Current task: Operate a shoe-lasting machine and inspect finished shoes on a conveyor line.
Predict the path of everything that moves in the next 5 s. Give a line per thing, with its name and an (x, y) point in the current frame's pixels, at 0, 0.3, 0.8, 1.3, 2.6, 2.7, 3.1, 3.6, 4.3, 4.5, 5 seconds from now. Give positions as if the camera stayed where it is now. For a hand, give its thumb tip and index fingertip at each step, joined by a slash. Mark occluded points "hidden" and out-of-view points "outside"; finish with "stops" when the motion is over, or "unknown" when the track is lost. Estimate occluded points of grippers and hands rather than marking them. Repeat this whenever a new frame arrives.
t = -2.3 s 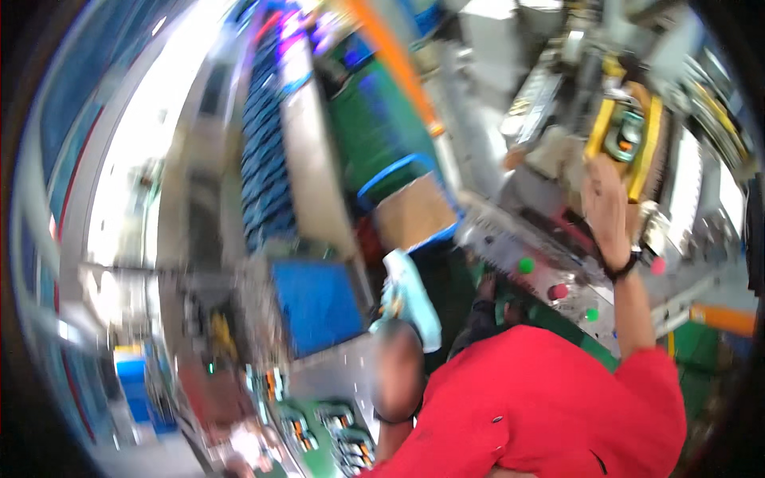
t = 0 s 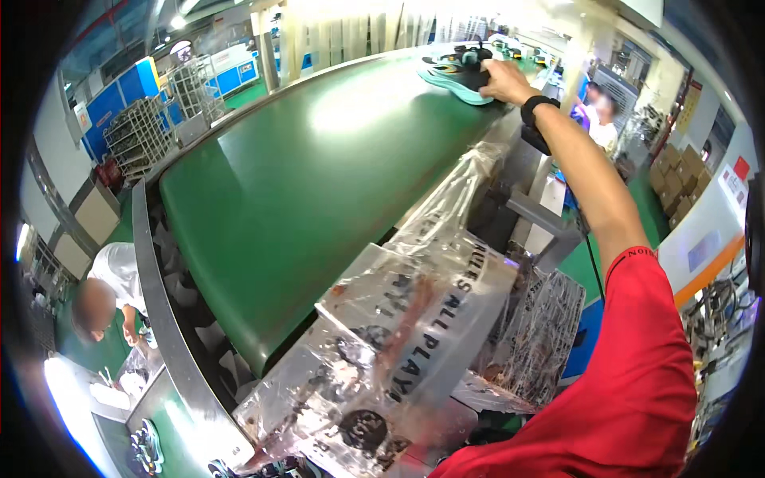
black and turquoise sneaker: hidden (326, 454) hidden hidden hidden hidden (327, 431) (327, 431) hidden hidden hidden
black and turquoise sneaker: (459, 75) (493, 116) (589, 347) (574, 360) (522, 270) (543, 267) hidden hidden (542, 271) stops
black and turquoise sneaker: hidden hidden (586, 135) (586, 135) (586, 135) (586, 135) (586, 135) (305, 148) (538, 327) (572, 339) (556, 343)
left hand: (321, 435)/(305, 431) (369, 434)/(361, 423) (595, 362)/(587, 325) (586, 329)/(574, 330) (530, 386)/(505, 365) (534, 382)/(511, 358) (539, 369)/(522, 352) (555, 375)/(535, 353) (566, 372)/(529, 343) (563, 354)/(541, 332) (547, 316)/(526, 318)
right hand: (481, 90)/(483, 71) (545, 175)/(549, 150) (621, 369)/(630, 354) (605, 374)/(612, 357) (544, 282)/(543, 267) (562, 266)/(563, 250) (604, 231)/(612, 223) (333, 150)/(286, 100) (556, 331)/(570, 299) (562, 369)/(582, 336) (559, 367)/(569, 348)

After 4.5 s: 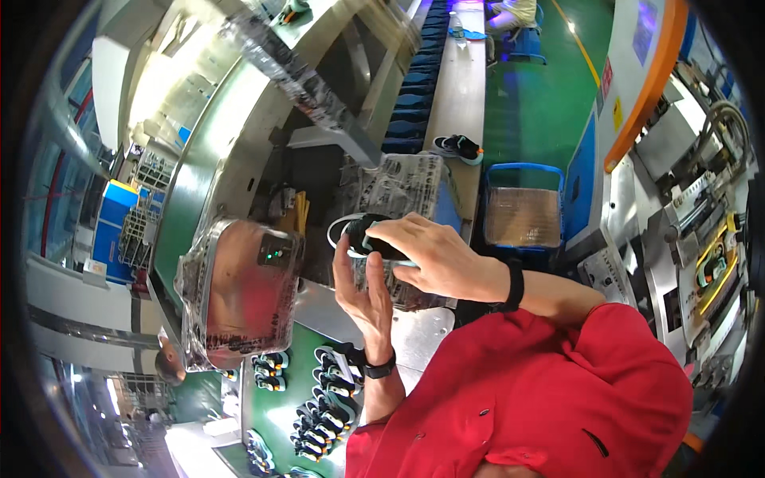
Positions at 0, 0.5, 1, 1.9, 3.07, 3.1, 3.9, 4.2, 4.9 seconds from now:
black and turquoise sneaker: (368, 237) (388, 239) (463, 96) (462, 134) hidden hidden hidden hidden (470, 134)
black and turquoise sneaker: hidden hidden hidden hidden (224, 88) (224, 87) (178, 145) (220, 300) hidden
left hand: (374, 253)/(345, 238) (348, 221)/(342, 227) (399, 286)/(358, 273) (400, 284)/(365, 275) (396, 262)/(380, 250) (397, 262)/(383, 251) (377, 270)/(366, 252) (309, 286)/(359, 200) (712, 324)/(706, 303)
right hand: (399, 266)/(377, 229) (414, 260)/(409, 238) (500, 125)/(502, 112) (483, 144)/(475, 132) (249, 85)/(231, 73) (250, 82)/(232, 69) (192, 139)/(196, 102) (360, 304)/(336, 193) (696, 387)/(711, 373)

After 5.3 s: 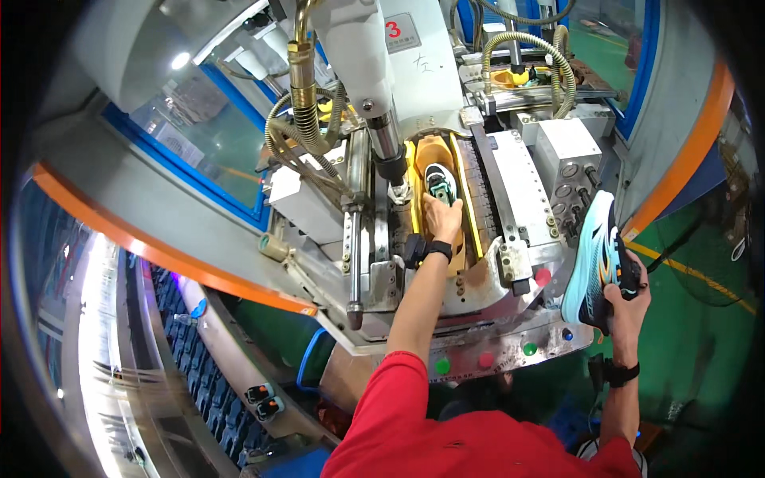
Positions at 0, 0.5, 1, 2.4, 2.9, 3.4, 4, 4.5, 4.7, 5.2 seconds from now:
black and turquoise sneaker: (601, 263) (462, 190) (428, 200) (431, 199) hidden hidden hidden hidden hidden hidden
black and turquoise sneaker: (441, 188) (429, 276) (332, 423) (388, 436) outside outside outside hidden hidden hidden
left hand: (457, 202)/(423, 194) (417, 300)/(416, 288) (332, 446)/(331, 438) (384, 454)/(386, 446) outside outside outside outside outside outside/(245, 469)
right hand: (611, 286)/(625, 253) (469, 178)/(484, 162) (432, 204)/(439, 181) (338, 83)/(345, 65) unknown

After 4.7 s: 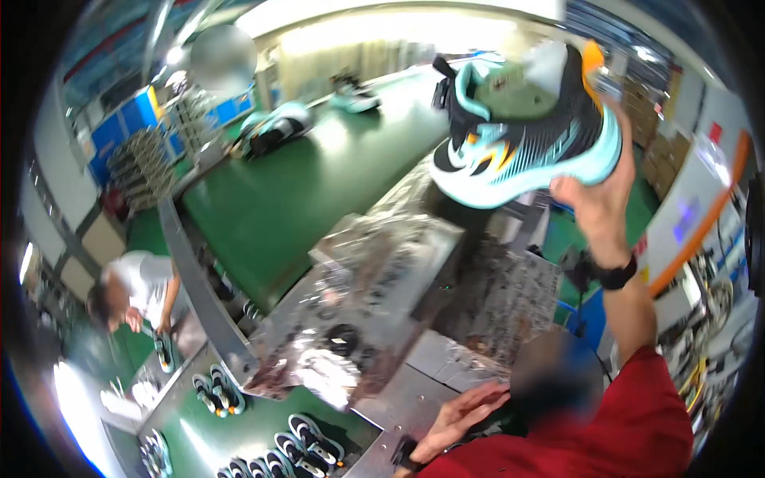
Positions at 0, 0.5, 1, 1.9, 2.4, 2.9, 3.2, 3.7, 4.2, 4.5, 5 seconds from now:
black and turquoise sneaker: (526, 129) (676, 324) (690, 426) (694, 396) (694, 377) (690, 385) (690, 385) hidden hidden hidden hidden
black and turquoise sneaker: hidden (683, 390) (683, 390) (681, 395) (615, 370) (575, 419) (475, 446) (333, 429) (322, 427) (322, 427) (320, 437)
black and turquoise sneaker: (273, 129) (273, 129) (273, 129) (273, 129) (273, 129) (273, 129) (273, 129) (273, 129) (242, 152) (276, 130) (622, 279)
left hand: (486, 410)/(493, 382) (663, 324)/(665, 313) (694, 396)/(686, 395) (676, 393)/(673, 391) (611, 380)/(600, 371) (570, 430)/(564, 428) (475, 452)/(466, 451) (342, 432)/(325, 437) (347, 432)/(324, 439) (345, 430)/(322, 438) (526, 363)/(549, 346)
right hand: (558, 176)/(587, 97) (670, 388)/(700, 352) (679, 438)/(685, 434) (697, 393)/(698, 401) (681, 383)/(688, 379) (602, 407)/(601, 403) (618, 380)/(620, 374) (495, 143)/(489, 129) (261, 148)/(257, 118) (294, 102)/(295, 82) (646, 184)/(630, 168)

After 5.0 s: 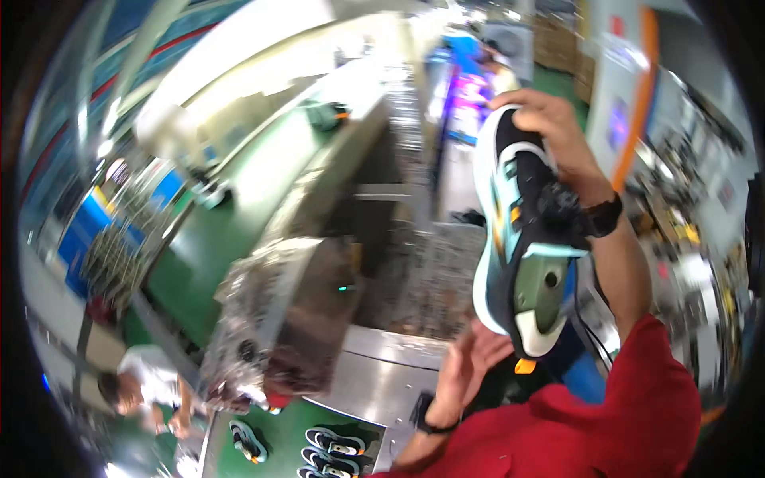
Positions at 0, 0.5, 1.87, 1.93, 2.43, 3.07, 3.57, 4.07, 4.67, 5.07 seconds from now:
black and turquoise sneaker: (526, 233) (661, 300) (691, 309) (686, 305) (688, 299) (688, 299) hidden hidden hidden hidden
black and turquoise sneaker: hidden hidden (675, 302) (662, 294) (578, 329) (477, 418) (352, 437) (338, 426) (337, 437) (337, 437)
black and turquoise sneaker: hidden hidden hidden hidden hidden (283, 156) (283, 156) (294, 122) (348, 189) (573, 250)
left hand: (451, 344)/(487, 316) (654, 306)/(655, 294) (666, 305)/(663, 300) (656, 301)/(651, 293) (581, 345)/(574, 341) (484, 426)/(479, 424) (360, 437)/(348, 442) (364, 427)/(344, 439) (411, 321)/(416, 283) (569, 259)/(565, 243)
right hand: (516, 120)/(493, 111) (678, 319)/(674, 303) (700, 297)/(703, 299) (695, 294)/(698, 296) (674, 303)/(679, 294) (608, 330)/(608, 326) (425, 151)/(422, 130) (323, 124)/(330, 109) (410, 208)/(360, 162) (628, 263)/(636, 217)

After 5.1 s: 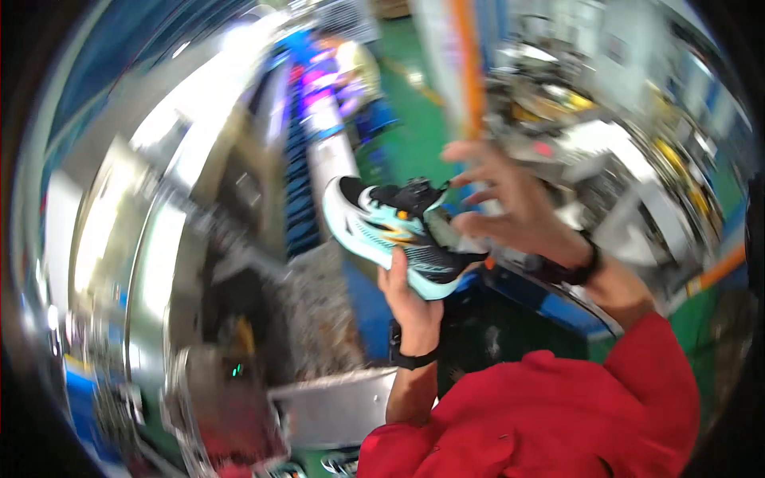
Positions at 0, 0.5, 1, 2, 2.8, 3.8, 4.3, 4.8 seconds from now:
black and turquoise sneaker: (400, 235) (658, 221) (693, 257) (618, 158) (619, 178) hidden hidden hidden
black and turquoise sneaker: hidden (684, 185) (626, 168) (548, 218) (443, 413) (264, 468) (267, 476) hidden
black and turquoise sneaker with tag: (130, 408) (130, 408) (130, 408) (130, 408) (130, 408) (130, 400) (120, 442) (364, 383)
left hand: (393, 253)/(392, 229) (631, 208)/(624, 207) (625, 189)/(609, 171) (506, 278)/(493, 270) (443, 415)/(441, 413) (285, 451)/(279, 465) (337, 444)/(333, 442) (303, 400)/(376, 342)
right hand: (452, 235)/(448, 164) (660, 239)/(669, 219) (696, 263)/(706, 256) (609, 174)/(616, 162) (524, 229)/(521, 223) (129, 373)/(114, 364) (119, 390)/(92, 372) (372, 362)/(323, 369)

